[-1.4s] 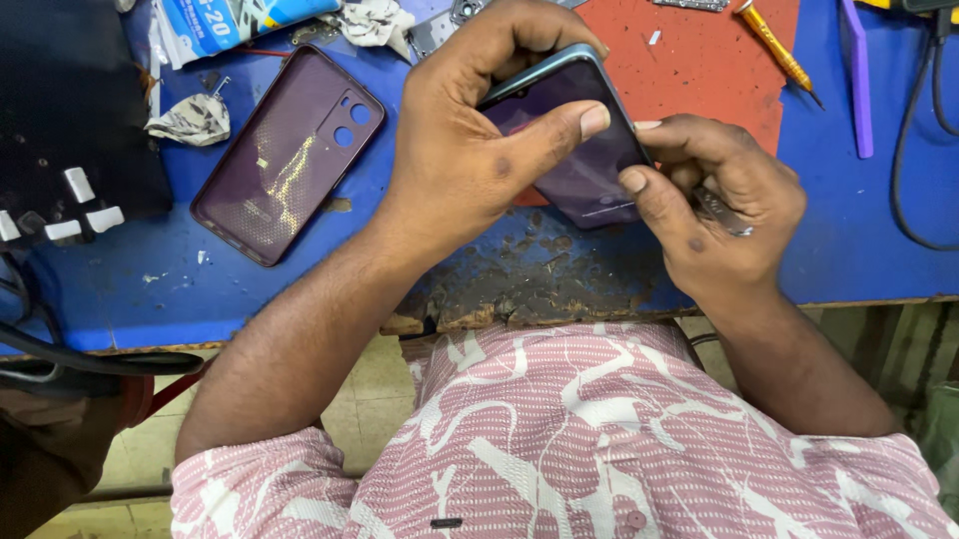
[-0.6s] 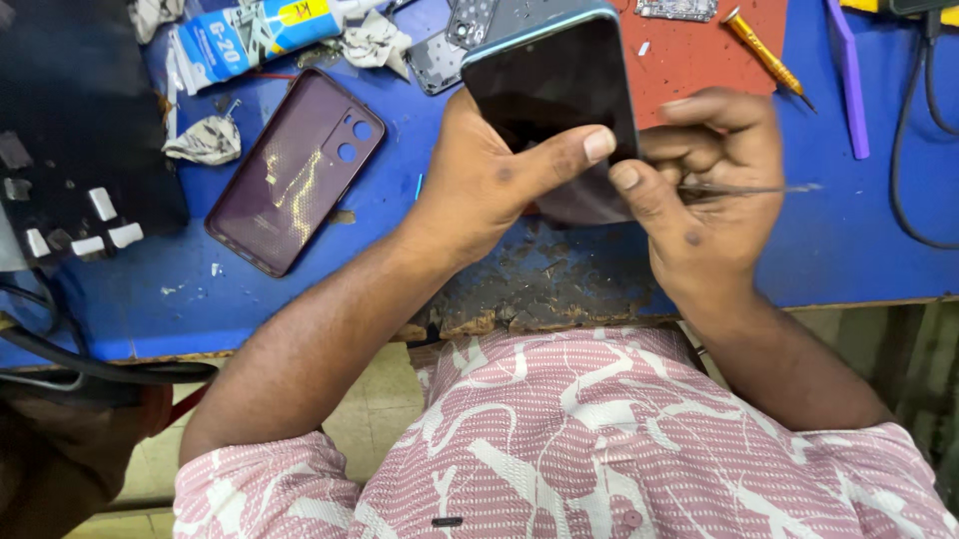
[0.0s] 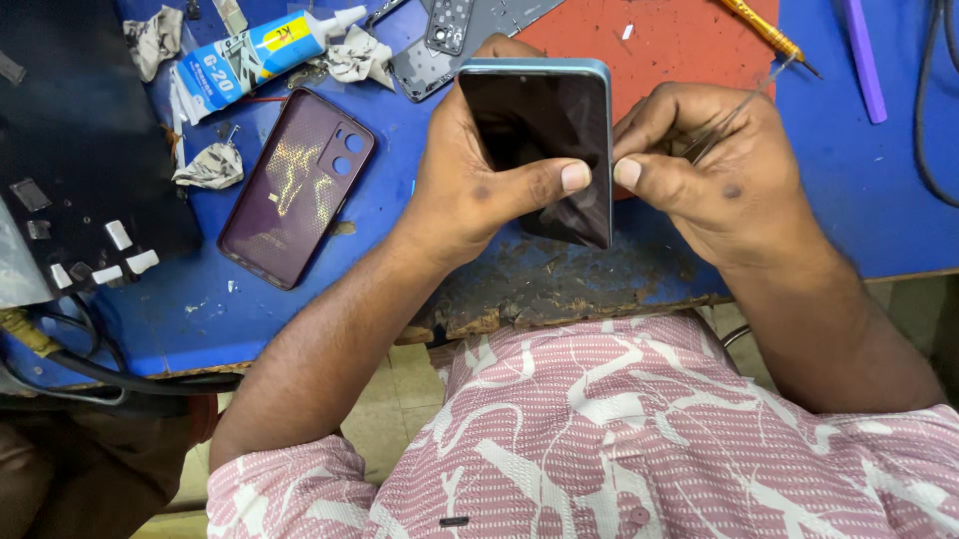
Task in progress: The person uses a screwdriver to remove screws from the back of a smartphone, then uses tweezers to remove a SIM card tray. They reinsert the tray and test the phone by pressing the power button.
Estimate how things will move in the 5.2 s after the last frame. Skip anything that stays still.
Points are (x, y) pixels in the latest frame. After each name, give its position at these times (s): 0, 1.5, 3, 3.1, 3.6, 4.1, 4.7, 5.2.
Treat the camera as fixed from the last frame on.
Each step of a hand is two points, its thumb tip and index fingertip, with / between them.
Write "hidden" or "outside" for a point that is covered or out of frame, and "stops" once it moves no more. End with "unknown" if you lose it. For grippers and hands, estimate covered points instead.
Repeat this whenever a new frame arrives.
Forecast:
light blue smartphone: (547, 144) (551, 150) (553, 151) (553, 151) (554, 151) (549, 151) (551, 151) (516, 117)
metal tweezers: (722, 123) (734, 114) (742, 114) (742, 114) (734, 114) (738, 113) (742, 118) (714, 189)
left hand: (581, 174)/(548, 110) (581, 181)/(552, 106) (585, 187)/(552, 108) (585, 187)/(553, 108) (585, 186)/(553, 113) (580, 183)/(546, 102) (579, 182)/(547, 104) (555, 135)/(513, 54)
right hand: (629, 164)/(635, 165) (627, 175)/(632, 177) (628, 177)/(633, 178) (627, 177)/(632, 178) (627, 176)/(633, 180) (627, 172)/(632, 177) (624, 169)/(627, 169) (600, 163)/(611, 124)

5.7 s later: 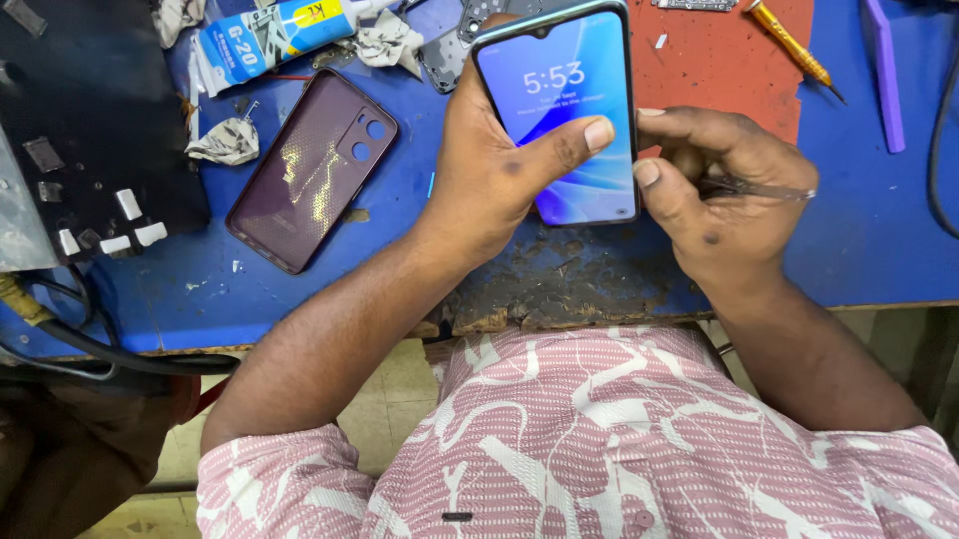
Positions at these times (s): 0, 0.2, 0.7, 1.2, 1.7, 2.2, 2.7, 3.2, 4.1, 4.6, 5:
light blue smartphone: (563, 114) (561, 111) (558, 111) (559, 110) (554, 110) (555, 111) (550, 109) (641, 136) (632, 146) (622, 141) (613, 145)
metal tweezers: (754, 189) (753, 188) (745, 201) (745, 194) (740, 196) (732, 200) (713, 195) (751, 206) (719, 210) (658, 215) (630, 217)
left hand: (602, 132)/(557, 45) (601, 128)/(555, 43) (597, 130)/(553, 48) (596, 131)/(555, 52) (594, 125)/(548, 46) (596, 126)/(556, 53) (593, 128)/(551, 48) (609, 144)/(585, 86) (597, 156)/(587, 141) (589, 159)/(578, 137) (571, 146)/(577, 137)
right hand: (644, 161)/(657, 118) (637, 161)/(653, 124) (638, 174)/(654, 124) (636, 171)/(652, 128) (630, 177)/(649, 116) (625, 183)/(644, 120) (614, 187)/(640, 126) (675, 161)/(694, 139) (702, 147)/(681, 95) (674, 133)/(648, 105) (630, 143)/(666, 153)

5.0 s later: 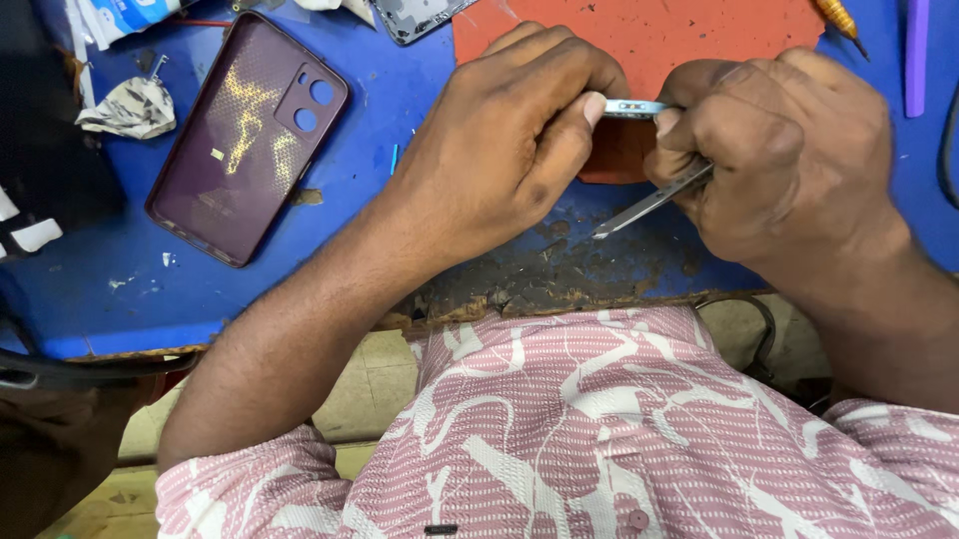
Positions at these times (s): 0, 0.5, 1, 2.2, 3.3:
light blue smartphone: (638, 109) (642, 114) (647, 113) (666, 111) (654, 122)
metal tweezers: (656, 199) (659, 203) (664, 200) (860, 130) (825, 152)
left hand: (585, 109)/(593, 99) (588, 121)/(580, 110) (586, 128)/(583, 113) (601, 132)/(595, 111) (597, 152)/(605, 113)
right hand: (658, 107)/(709, 123) (668, 112)/(724, 130) (655, 117)/(714, 134) (843, 137)/(824, 131) (749, 149)/(757, 134)

